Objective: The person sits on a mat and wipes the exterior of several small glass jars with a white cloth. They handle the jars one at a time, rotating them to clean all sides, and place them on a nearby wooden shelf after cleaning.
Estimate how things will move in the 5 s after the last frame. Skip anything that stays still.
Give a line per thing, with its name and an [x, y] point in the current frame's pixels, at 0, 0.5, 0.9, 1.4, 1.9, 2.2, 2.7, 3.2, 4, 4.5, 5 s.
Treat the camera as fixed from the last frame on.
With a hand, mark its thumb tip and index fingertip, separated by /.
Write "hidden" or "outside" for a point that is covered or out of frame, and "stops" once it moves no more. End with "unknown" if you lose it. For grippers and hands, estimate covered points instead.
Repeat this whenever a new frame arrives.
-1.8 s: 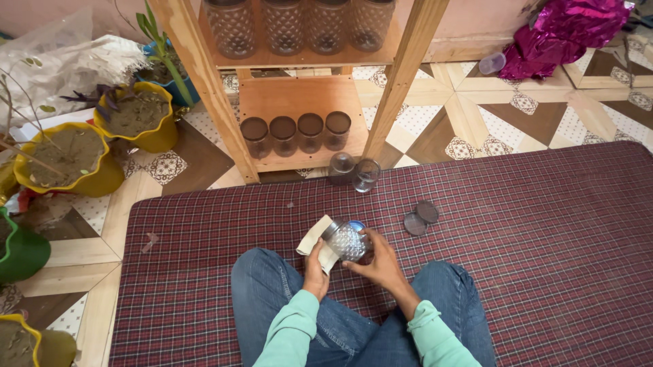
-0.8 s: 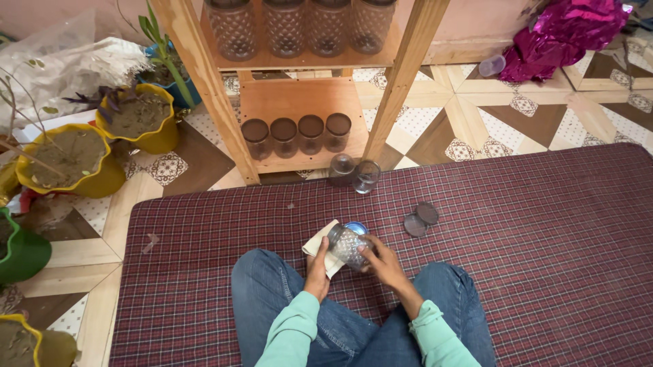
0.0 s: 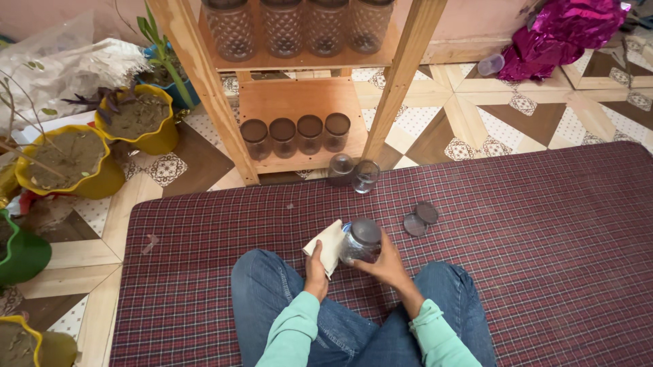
textured glass jar with brown lid: [361, 243] [351, 246] [353, 253] [350, 254] [347, 256] [348, 254] [349, 250] [351, 244] [338, 248] [337, 246] [346, 243]
white cloth: [326, 246] [326, 254] [323, 251] [322, 244] [324, 241] [323, 246] [334, 266] [330, 259] [319, 249] [322, 254] [323, 254]
left hand: [318, 241]/[326, 238] [328, 242]/[334, 240] [333, 246]/[334, 244] [333, 245]/[331, 237] [328, 243]/[332, 238] [327, 240]/[336, 240] [325, 238]/[339, 246] [319, 240]/[336, 240] [329, 243]/[331, 235] [320, 239]/[328, 235] [322, 239]/[333, 241]
right hand: [351, 263]/[372, 227] [352, 267]/[366, 223] [356, 273]/[356, 231] [356, 274]/[357, 236] [355, 277]/[353, 238] [355, 276]/[353, 237] [353, 269]/[359, 226] [350, 266]/[362, 229] [348, 268]/[354, 234] [343, 268]/[352, 243] [341, 270]/[364, 232]

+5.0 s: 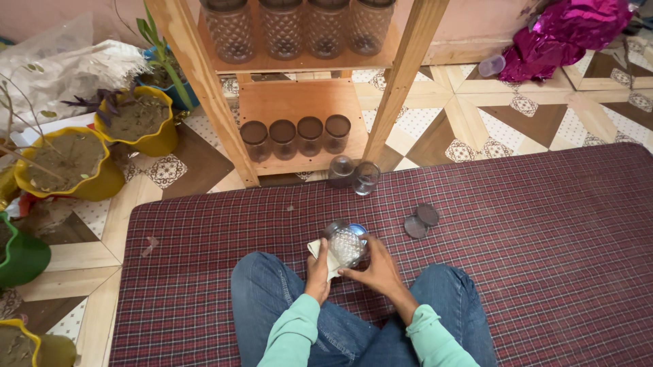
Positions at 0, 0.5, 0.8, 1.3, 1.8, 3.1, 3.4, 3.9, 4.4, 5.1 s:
left hand: [322, 241]/[333, 242] [331, 244]/[335, 241] [333, 245]/[336, 244] [334, 246]/[338, 243] [333, 246]/[338, 246] [332, 246]/[336, 244] [329, 247]/[334, 244] [341, 250]/[344, 247] stops
right hand: [341, 272]/[364, 234] [341, 269]/[358, 234] [347, 261]/[359, 237] [356, 256]/[362, 235] [343, 266]/[366, 231] [355, 261]/[365, 227] [346, 264]/[367, 227] [339, 279]/[361, 228] [352, 269]/[362, 231] [346, 269]/[366, 226]

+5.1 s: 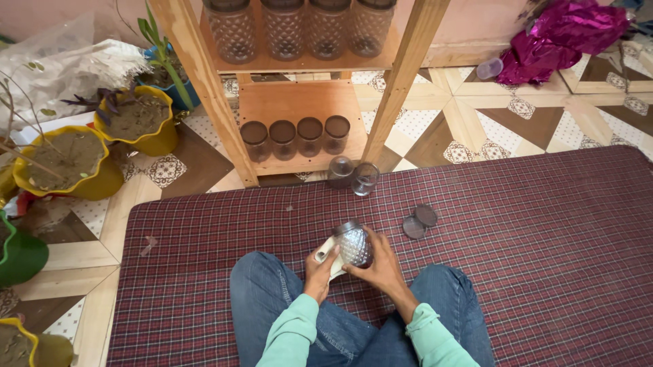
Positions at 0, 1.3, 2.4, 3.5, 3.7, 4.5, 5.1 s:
textured glass jar with brown lid: [353, 245] [352, 243] [339, 251] [340, 249] [341, 249] [345, 248] [349, 247]
right hand: [345, 268]/[366, 226] [347, 262]/[368, 227] [346, 272]/[351, 233] [342, 271]/[356, 232] [343, 271]/[357, 233] stops

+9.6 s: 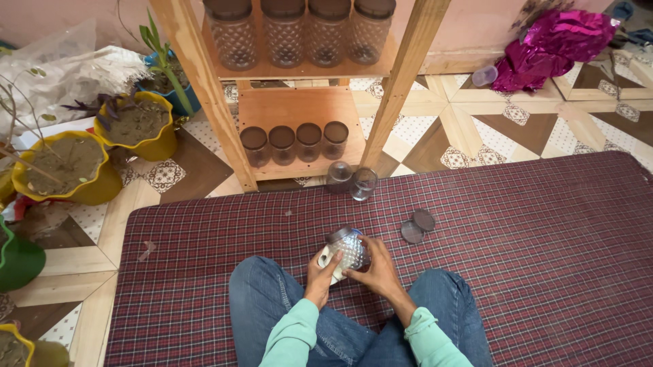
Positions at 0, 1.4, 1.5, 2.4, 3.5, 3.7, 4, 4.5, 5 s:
textured glass jar with brown lid: [348, 250] [356, 248] [356, 248] [351, 255] [347, 258] [351, 256] [357, 251] [362, 240] [358, 217]
white cloth: [329, 263] [333, 261] [333, 262] [332, 264] [333, 267] [334, 268] [335, 267] [326, 261] [298, 244]
left hand: [340, 253]/[340, 247] [339, 256]/[337, 250] [339, 257]/[337, 251] [345, 258]/[343, 249] [344, 257]/[346, 253] [344, 256]/[345, 253] [343, 258]/[340, 253] [311, 253]/[313, 247] [293, 249]/[288, 229]
right hand: [345, 274]/[360, 236] [356, 258]/[370, 231] [356, 259]/[369, 231] [350, 267]/[362, 237] [352, 266]/[362, 237] [351, 266]/[366, 236] [350, 267]/[367, 237] [354, 253]/[376, 233] [348, 227]/[374, 203]

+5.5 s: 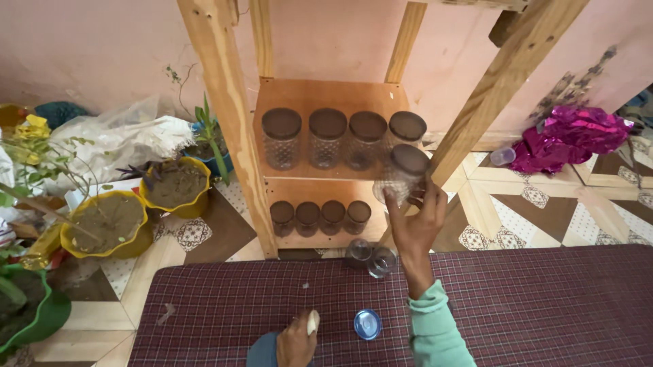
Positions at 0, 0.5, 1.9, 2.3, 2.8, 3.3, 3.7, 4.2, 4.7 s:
textured glass jar with brown lid: [402, 175] [402, 159] [398, 144] stops
white cloth: [312, 322] [313, 321] [309, 327] [335, 343] [331, 335] [331, 342] [335, 356] outside [334, 347]
small textured glass jar: [382, 262] [382, 262] [382, 262] [382, 262] [380, 265] [358, 323] [350, 337] [355, 354] [347, 345]
round dark lid: hidden hidden [428, 322] [408, 315] [395, 341] outside outside [377, 352] [370, 349]
textured glass jar with brown lid: [405, 133] [403, 122] [403, 105] [403, 105] [403, 105] [403, 105] [403, 105] [403, 105] hidden
left hand: [313, 329]/[308, 306] [314, 323]/[307, 309] [309, 332]/[305, 315] [330, 329]/[330, 324] [324, 326]/[333, 323] [326, 323]/[339, 324] [337, 328]/[348, 329] [346, 343]/[357, 346] [344, 341]/[350, 332]
right hand: [388, 192]/[425, 173] [395, 178]/[421, 173] [416, 335]/[430, 321] [409, 322]/[411, 316] [383, 285]/[384, 270] [374, 338]/[374, 328] [361, 357]/[361, 343] [388, 329]/[385, 325] [378, 338]/[377, 332]

